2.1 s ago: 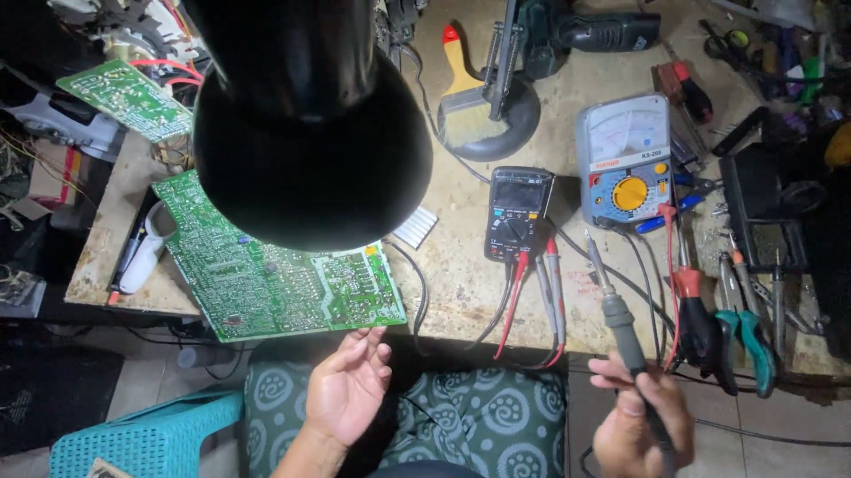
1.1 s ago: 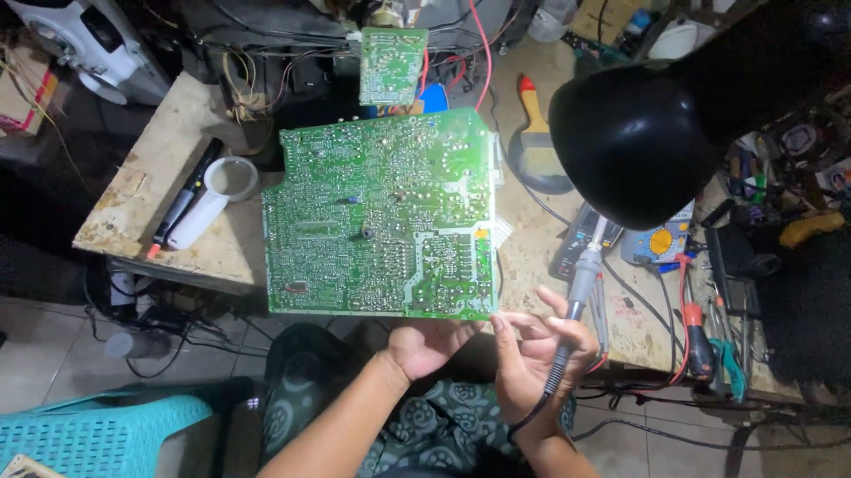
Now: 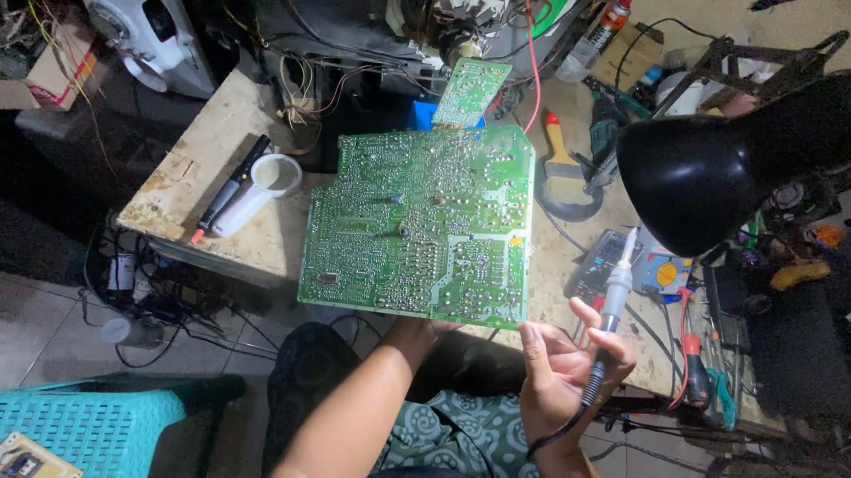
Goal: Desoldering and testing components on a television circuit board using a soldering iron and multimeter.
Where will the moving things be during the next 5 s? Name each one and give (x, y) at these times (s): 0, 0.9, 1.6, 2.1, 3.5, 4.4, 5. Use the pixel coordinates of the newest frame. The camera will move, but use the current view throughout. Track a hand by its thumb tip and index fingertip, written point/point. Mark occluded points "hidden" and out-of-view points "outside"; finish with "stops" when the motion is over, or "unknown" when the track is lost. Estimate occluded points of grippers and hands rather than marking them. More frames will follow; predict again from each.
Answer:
grey soldering iron: (616, 297) (587, 286) (593, 297) (566, 343) (550, 338) (546, 336) (556, 327)
left hand: (415, 311)/(434, 305) (471, 288)/(488, 282) (489, 291)/(505, 281) (490, 286)/(499, 281) (486, 288)/(504, 275) (485, 291)/(507, 278) (491, 293)/(510, 280)
right hand: (523, 339)/(594, 338) (510, 338)/(565, 326) (579, 349)/(590, 324) (600, 384)/(596, 360) (575, 379)/(576, 350) (570, 377)/(571, 349) (588, 362)/(581, 338)

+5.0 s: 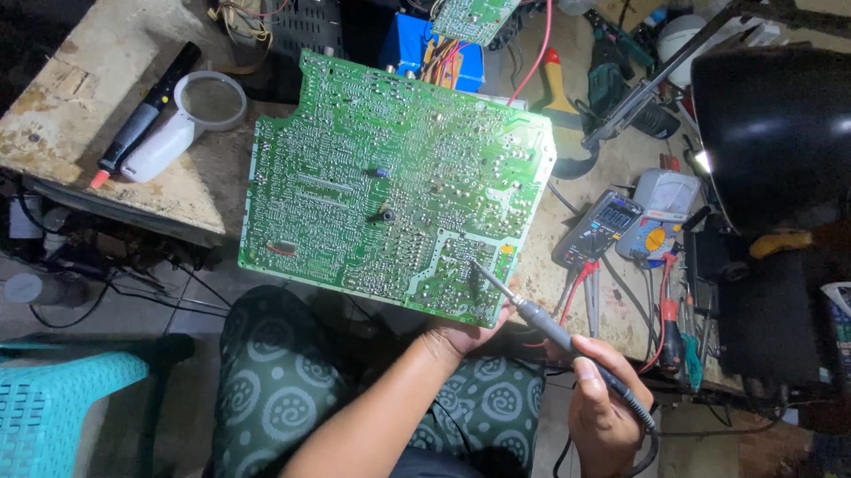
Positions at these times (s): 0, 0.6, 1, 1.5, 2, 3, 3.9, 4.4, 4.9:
grey soldering iron: (548, 327) (541, 328) (534, 335) (522, 337) (524, 336) (527, 338) (587, 308) stops
left hand: (470, 267)/(492, 254) (461, 270)/(477, 257) (471, 275)/(485, 261) (468, 269)/(483, 259) (471, 276)/(487, 263) (470, 276)/(486, 262) (449, 293)/(464, 284) (449, 292)/(465, 285) (450, 300)/(470, 284)
right hand: (582, 370)/(576, 341) (571, 384)/(573, 353) (561, 388)/(565, 358) (543, 390)/(548, 360) (543, 392)/(549, 363) (543, 391)/(550, 364) (499, 342)/(564, 337) (500, 344)/(561, 338) (504, 343)/(568, 340)

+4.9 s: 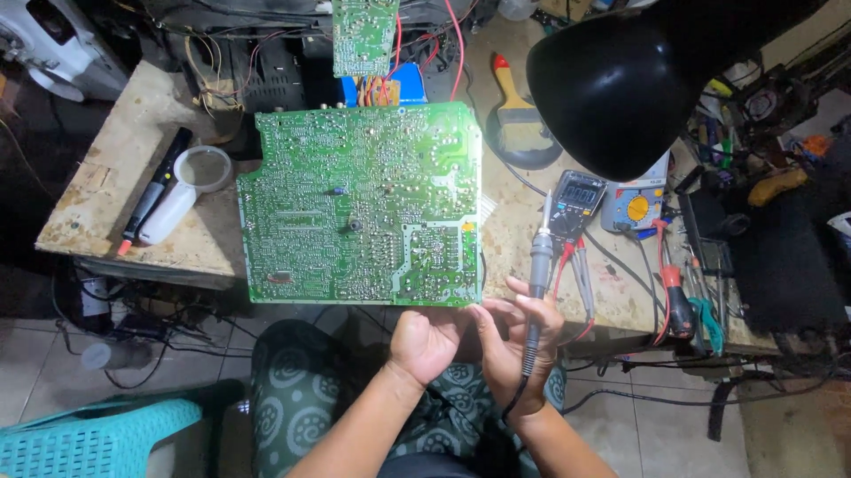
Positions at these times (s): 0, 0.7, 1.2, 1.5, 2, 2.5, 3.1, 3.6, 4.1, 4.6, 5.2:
grey soldering iron: (539, 267) (565, 271) (563, 268) (562, 264) (572, 264) (535, 256) (650, 325) (671, 336) (664, 334) (659, 342) (696, 349)
small black transistor: hidden hidden hidden hidden hidden (420, 330) (485, 322) (535, 279) (531, 281) (527, 265) (523, 246)
left hand: (433, 294)/(447, 276) (427, 296)/(444, 280) (429, 294)/(442, 284) (423, 293)/(435, 284) (424, 303)/(439, 290) (398, 335)/(408, 338) (468, 324)/(468, 331) (520, 280)/(520, 288) (514, 284)/(516, 289) (525, 273)/(522, 271) (452, 337)/(456, 325)
right hand: (473, 318)/(521, 300) (479, 314)/(541, 304) (480, 314)/(540, 300) (481, 312)/(538, 299) (496, 306)/(557, 297) (474, 292)/(515, 283) (583, 350)/(624, 350) (603, 356)/(647, 359) (598, 357)/(641, 356) (596, 365)/(641, 369) (680, 384)/(663, 366)

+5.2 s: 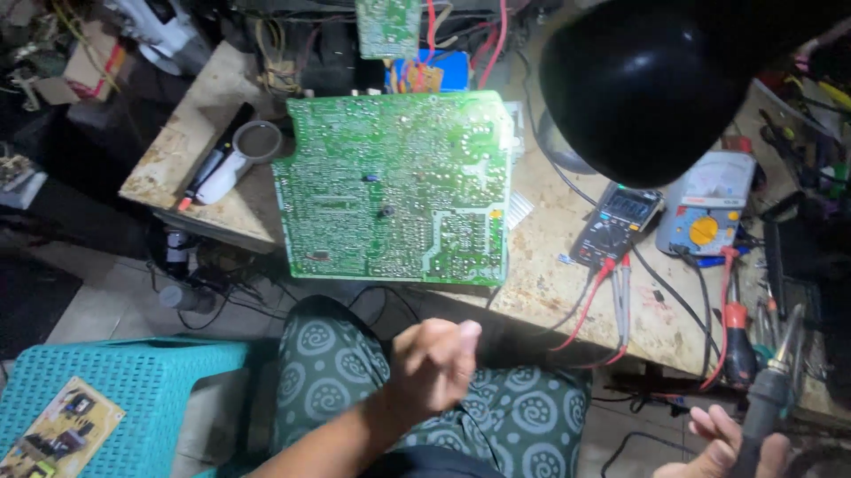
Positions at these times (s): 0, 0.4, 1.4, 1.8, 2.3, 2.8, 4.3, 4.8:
grey soldering iron: (763, 405) (728, 368) (578, 340) (555, 337) (555, 337) (553, 337) (551, 337) (546, 334)
black and yellow desoldering pump: (217, 154) (237, 133) (291, 222) (364, 259) (367, 258) (413, 243) (387, 253) (402, 237)
left hand: (469, 338)/(471, 326) (221, 166)/(214, 152) (317, 233)/(326, 207) (384, 278)/(404, 269) (381, 263)/(408, 250) (451, 248)/(446, 229) (413, 249)/(422, 263) (432, 241)/(427, 217)
right hand: (734, 441)/(719, 416) (712, 410)/(732, 393) (596, 370)/(593, 341) (568, 367)/(567, 338) (566, 365)/(565, 336) (565, 366)/(565, 336) stops

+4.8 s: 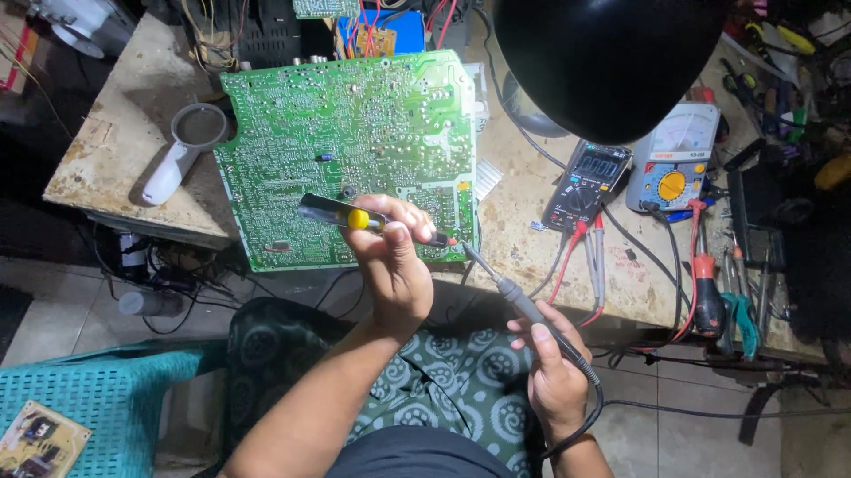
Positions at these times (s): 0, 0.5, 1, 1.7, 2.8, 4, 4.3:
black and yellow desoldering pump: (370, 220) (375, 217) (379, 214) (386, 222) (386, 233) (387, 216) (391, 220)
left hand: (400, 224)/(391, 199) (402, 219)/(395, 198) (404, 217)/(400, 198) (405, 221)/(401, 206) (387, 233)/(406, 267) (414, 215)/(408, 196) (413, 215)/(408, 201)

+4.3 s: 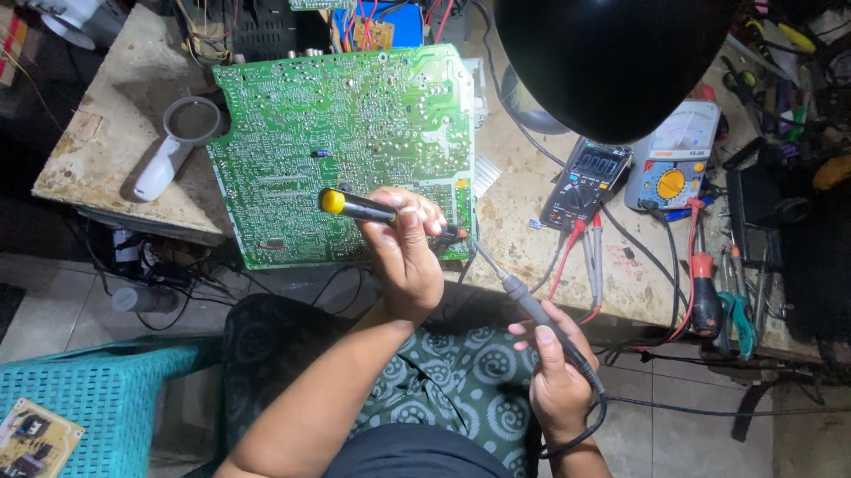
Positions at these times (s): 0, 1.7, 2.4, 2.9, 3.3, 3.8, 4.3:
black and yellow desoldering pump: (390, 216) (155, 250) (253, 322) (185, 329) (159, 341) (173, 342) (175, 341)
left hand: (413, 212)/(407, 197) (122, 219)/(129, 226) (244, 298)/(244, 307) (148, 313)/(158, 315) (143, 328)/(135, 324) (154, 327)/(141, 318) (159, 325)/(144, 314)
right hand: (546, 334)/(544, 305) (610, 311)/(614, 296) (247, 372)/(210, 367) (222, 365)/(203, 352) (255, 332)/(261, 326) (278, 331)/(280, 327) (310, 322)/(309, 318)

